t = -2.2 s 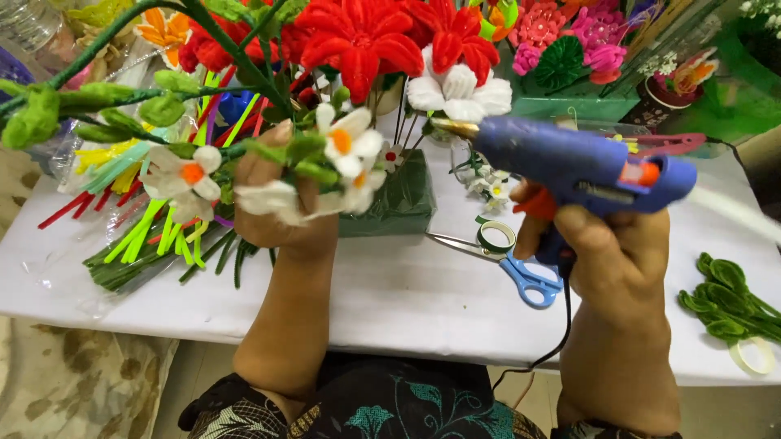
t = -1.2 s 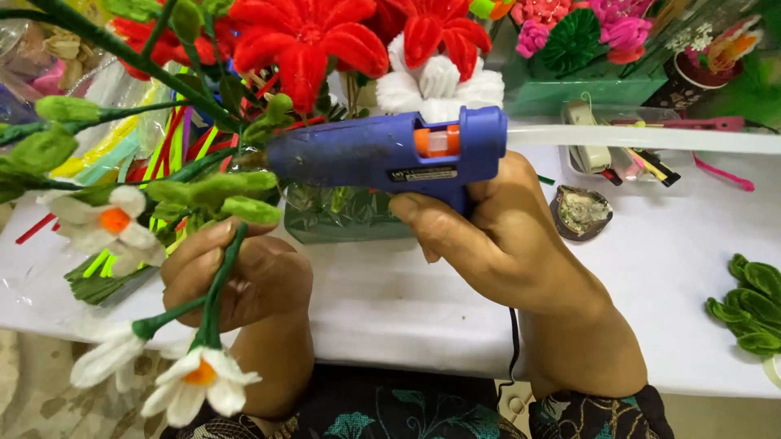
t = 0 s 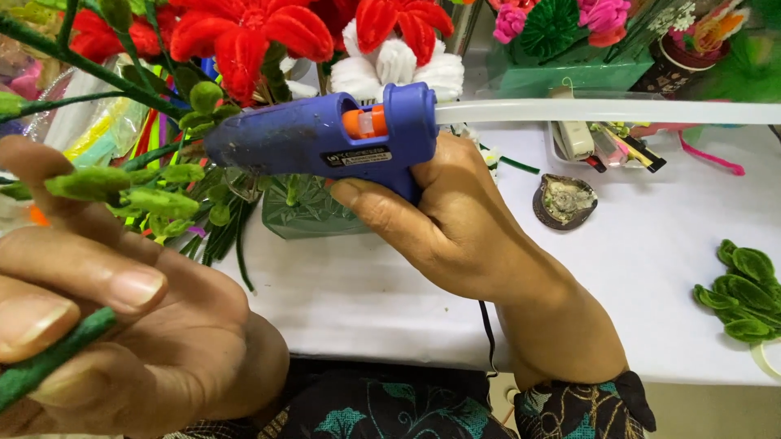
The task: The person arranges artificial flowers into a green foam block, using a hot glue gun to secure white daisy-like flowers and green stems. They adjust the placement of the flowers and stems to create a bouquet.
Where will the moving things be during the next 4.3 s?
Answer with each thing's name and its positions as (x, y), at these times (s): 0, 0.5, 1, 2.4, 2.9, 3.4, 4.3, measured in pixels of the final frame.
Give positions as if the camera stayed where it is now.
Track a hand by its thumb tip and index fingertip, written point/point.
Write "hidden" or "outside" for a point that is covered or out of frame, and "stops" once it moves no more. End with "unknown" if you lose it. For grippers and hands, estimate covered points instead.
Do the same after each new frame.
blue hot glue gun: (336, 140) (334, 134) (333, 143) (338, 162) (352, 137) (326, 142) (327, 156)
sprig of white pipe-cleaner daisies: (43, 363) (51, 362) (52, 353) (56, 340) (57, 320) (64, 326) (57, 322)
left hand: (48, 368)/(80, 334) (58, 367)/(92, 341) (58, 370)/(83, 325) (45, 372)/(67, 299) (55, 345)/(68, 286) (61, 345)/(76, 292) (58, 337)/(73, 285)
right hand: (345, 189)/(365, 214) (341, 183)/(364, 199) (341, 192)/(361, 204) (345, 215)/(367, 221) (359, 194)/(371, 209) (333, 196)/(345, 194) (337, 210)/(347, 210)

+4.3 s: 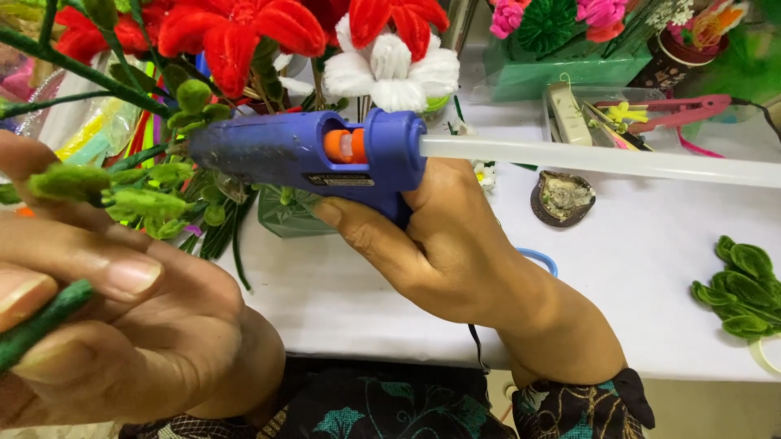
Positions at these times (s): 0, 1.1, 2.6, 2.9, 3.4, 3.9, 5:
blue hot glue gun: (317, 155) (676, 235) (565, 237) stops
sprig of white pipe-cleaner daisies: (34, 329) outside (322, 275) (354, 280) (355, 258) (376, 212) (157, 158)
left hand: (34, 345)/(52, 290) (230, 395)/(170, 409) (281, 301)/(247, 293) (292, 320)/(245, 316) (298, 297)/(253, 306) (159, 322)/(63, 319) (73, 164)/(25, 173)
right hand: (329, 210)/(340, 210) (659, 263)/(637, 239) (347, 329)/(388, 252) (325, 314)/(344, 285) (343, 290)/(379, 221) (349, 223)/(402, 181) (157, 158)/(188, 99)

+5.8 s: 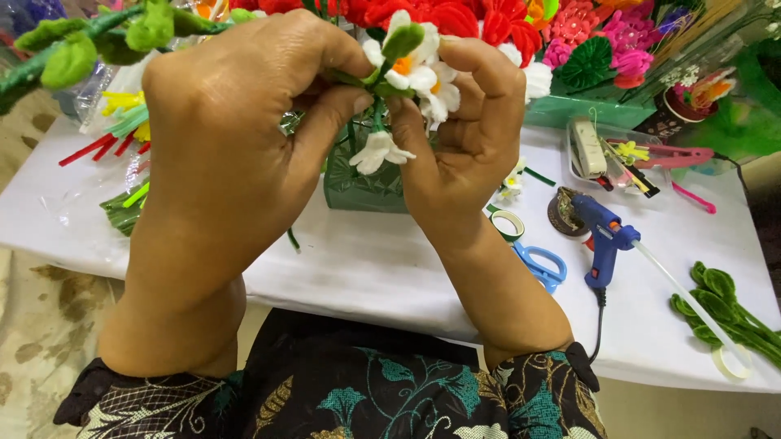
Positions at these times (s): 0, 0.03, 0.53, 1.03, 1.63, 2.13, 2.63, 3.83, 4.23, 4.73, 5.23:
sprig of white pipe-cleaner daisies: (400, 95) (399, 95) (396, 99) (393, 101) (395, 100) (404, 104) (428, 103) (468, 113) (457, 108) (439, 91) (416, 85)
left hand: (353, 78)/(354, 75) (353, 77)/(354, 75) (359, 73)/(349, 45) (352, 77)/(342, 77) (354, 71)/(349, 75) (317, 192)/(276, 127) (349, 205)/(341, 185) (354, 129)/(355, 81) (360, 127)/(358, 84) (374, 117)/(365, 78) (386, 110)/(372, 77)
right hand: (405, 93)/(447, 56) (405, 92)/(446, 55) (395, 103)/(441, 49) (382, 106)/(428, 25) (374, 103)/(427, 17) (367, 98)/(427, 41) (373, 105)/(450, 45) (506, 95)/(504, 77) (456, 95)/(494, 64) (408, 70)/(460, 47) (363, 87)/(443, 40)

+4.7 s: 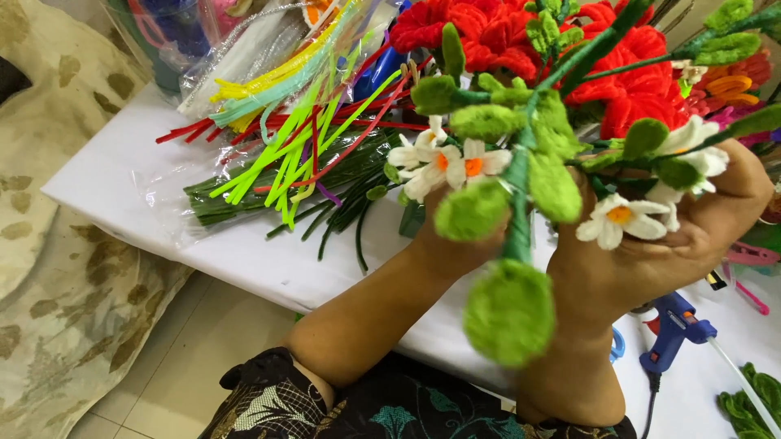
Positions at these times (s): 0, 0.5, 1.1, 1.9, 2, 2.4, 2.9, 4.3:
sprig of white pipe-cleaner daisies: (653, 185) (649, 181) (635, 188) (611, 190) (614, 191) (622, 189) (585, 196) (592, 191)
left hand: (516, 172)/(528, 138) (533, 170)/(539, 139) (544, 171)/(545, 140) (547, 168)/(545, 152) (551, 168)/(547, 152) (563, 165)/(570, 144) (563, 167)/(560, 145) (534, 148)/(551, 134)
right hand: (614, 154)/(702, 154) (578, 166)/(699, 147) (574, 160)/(695, 144) (578, 174)/(684, 155) (578, 173)/(684, 153) (588, 172)/(692, 151) (590, 239)/(740, 148) (639, 172)/(672, 111)

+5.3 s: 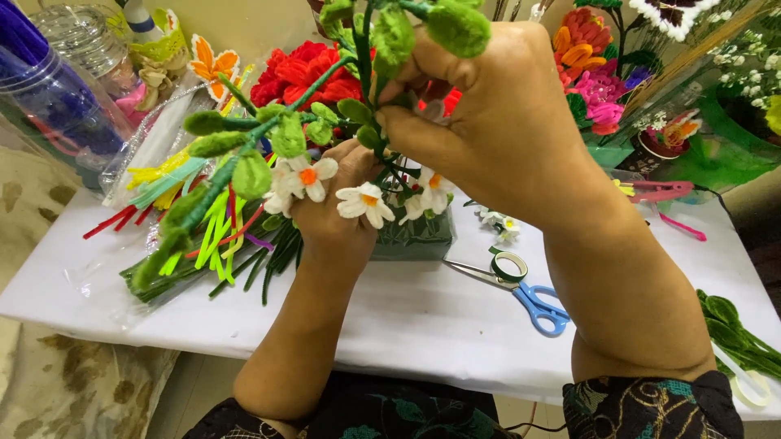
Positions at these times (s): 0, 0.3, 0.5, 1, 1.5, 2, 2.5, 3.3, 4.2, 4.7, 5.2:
sprig of white pipe-cleaner daisies: (400, 180) (398, 179) (400, 177) (398, 171) (405, 184) (397, 196) (395, 192) (385, 201) (370, 206) (368, 166) (382, 173)
left hand: (369, 164)/(368, 149) (367, 168)/(372, 148) (367, 167)/(374, 152) (362, 155)/(373, 149) (371, 164)/(377, 174) (375, 196)/(368, 163) (378, 181)/(370, 161) (371, 183)/(361, 169) (342, 214)/(333, 202) (364, 173)/(348, 151) (345, 162)/(346, 159)
right hand: (391, 103)/(405, 105) (393, 84)/(411, 93) (393, 85)/(417, 92) (434, 125)/(432, 75) (435, 185)/(459, 125) (434, 187)/(451, 140) (434, 183)/(454, 139) (503, 180)/(521, 147) (410, 211)/(420, 174) (417, 176)/(408, 156) (398, 157)/(385, 152)

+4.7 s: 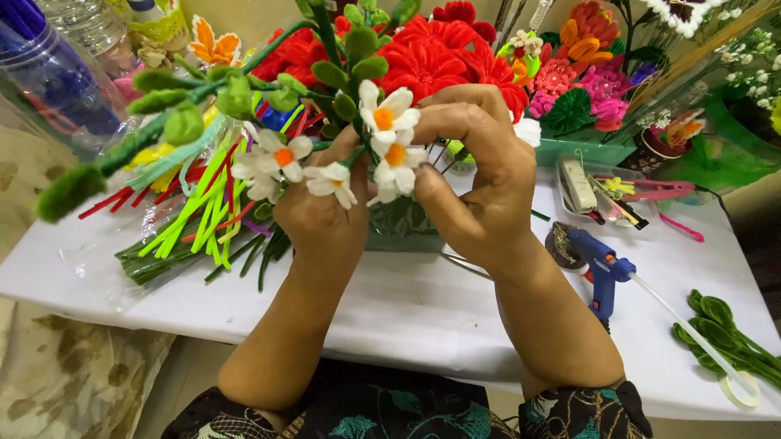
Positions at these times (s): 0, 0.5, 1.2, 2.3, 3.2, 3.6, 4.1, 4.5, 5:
sprig of white pipe-cleaner daisies: (369, 149) (383, 156) (387, 157) (379, 150) (374, 159) (385, 162) (392, 158) (404, 147) (403, 149)
left hand: (364, 157)/(348, 134) (345, 145)/(346, 142) (359, 150)/(365, 150) (353, 148)/(361, 145) (366, 155)/(363, 142) (370, 148)/(369, 143) (377, 150)/(372, 140) (384, 144)/(376, 142) (384, 153)/(363, 139)
right hand: (418, 159)/(409, 138) (399, 139)/(387, 135) (381, 135)/(401, 76) (373, 131)/(390, 126) (382, 131)/(400, 97) (387, 135)/(391, 140) (396, 148)/(408, 155) (404, 138)/(406, 128) (404, 140)/(408, 138)

